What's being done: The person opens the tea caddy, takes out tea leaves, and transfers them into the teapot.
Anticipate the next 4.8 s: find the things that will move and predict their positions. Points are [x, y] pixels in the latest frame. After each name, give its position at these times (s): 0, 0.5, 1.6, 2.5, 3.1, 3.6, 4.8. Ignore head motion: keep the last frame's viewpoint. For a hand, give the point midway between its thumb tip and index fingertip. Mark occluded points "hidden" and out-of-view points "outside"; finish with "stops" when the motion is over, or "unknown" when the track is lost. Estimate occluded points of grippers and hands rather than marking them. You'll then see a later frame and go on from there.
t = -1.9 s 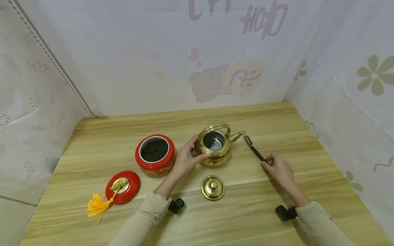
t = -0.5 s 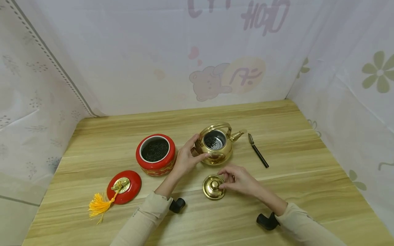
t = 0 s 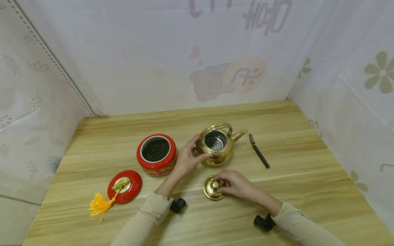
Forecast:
gold teapot lid: [214, 187] [215, 187] [218, 142] [215, 140] stops
right hand: [211, 189] [212, 188] [218, 143] [213, 137] [212, 137] [212, 137] [215, 144]

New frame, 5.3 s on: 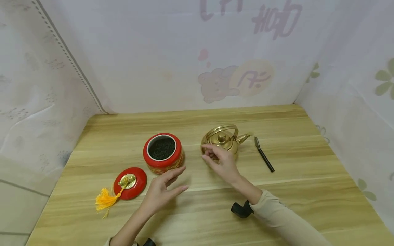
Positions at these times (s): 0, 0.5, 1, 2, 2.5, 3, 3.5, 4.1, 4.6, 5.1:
red tea caddy lid with yellow tassel: [130, 183] [130, 183] [130, 183] [131, 183] [131, 183] [131, 183] [128, 174] [141, 153] [154, 147] [161, 145]
left hand: [181, 177] [136, 176] [124, 177] [123, 182] [123, 182] [122, 182] [119, 173] [131, 153] [145, 145] [152, 143]
right hand: [197, 152] [180, 153] [173, 151] [168, 148] unknown

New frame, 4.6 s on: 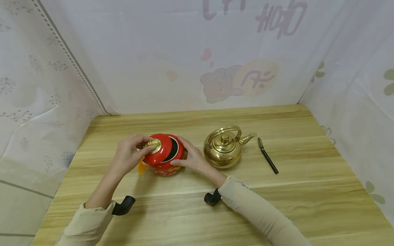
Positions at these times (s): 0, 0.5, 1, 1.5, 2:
red tea caddy lid with yellow tassel: [156, 148] [163, 147] stops
left hand: [148, 146] [154, 145] [157, 145] stops

